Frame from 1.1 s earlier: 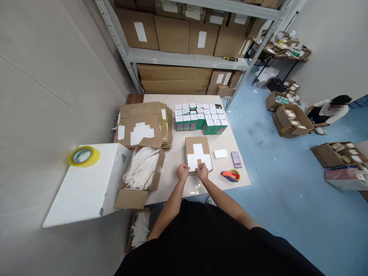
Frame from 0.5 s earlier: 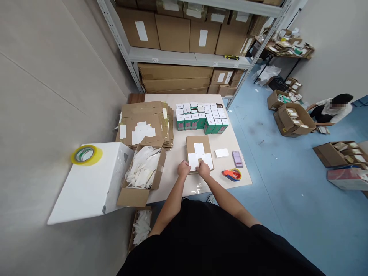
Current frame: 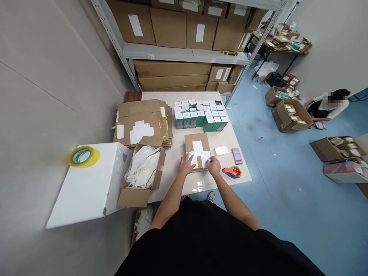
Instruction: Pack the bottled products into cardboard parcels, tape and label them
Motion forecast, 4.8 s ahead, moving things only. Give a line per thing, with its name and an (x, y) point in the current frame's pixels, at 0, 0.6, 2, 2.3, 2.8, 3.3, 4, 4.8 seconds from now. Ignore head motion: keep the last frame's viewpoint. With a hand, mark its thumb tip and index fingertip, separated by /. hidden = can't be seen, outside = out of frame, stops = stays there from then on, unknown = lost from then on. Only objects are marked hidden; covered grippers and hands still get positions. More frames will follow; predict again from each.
taped cardboard parcel with white labels: (197, 152) (185, 153) (200, 163) (188, 187) outside outside outside outside
left hand: (196, 165)/(193, 156) (184, 163)/(177, 156) (201, 190)/(182, 175) (195, 217)/(171, 202) outside outside outside outside
right hand: (208, 161)/(209, 159) (198, 158)/(199, 155) (222, 171)/(212, 157) (213, 189)/(201, 174) outside/(161, 264) outside outside outside

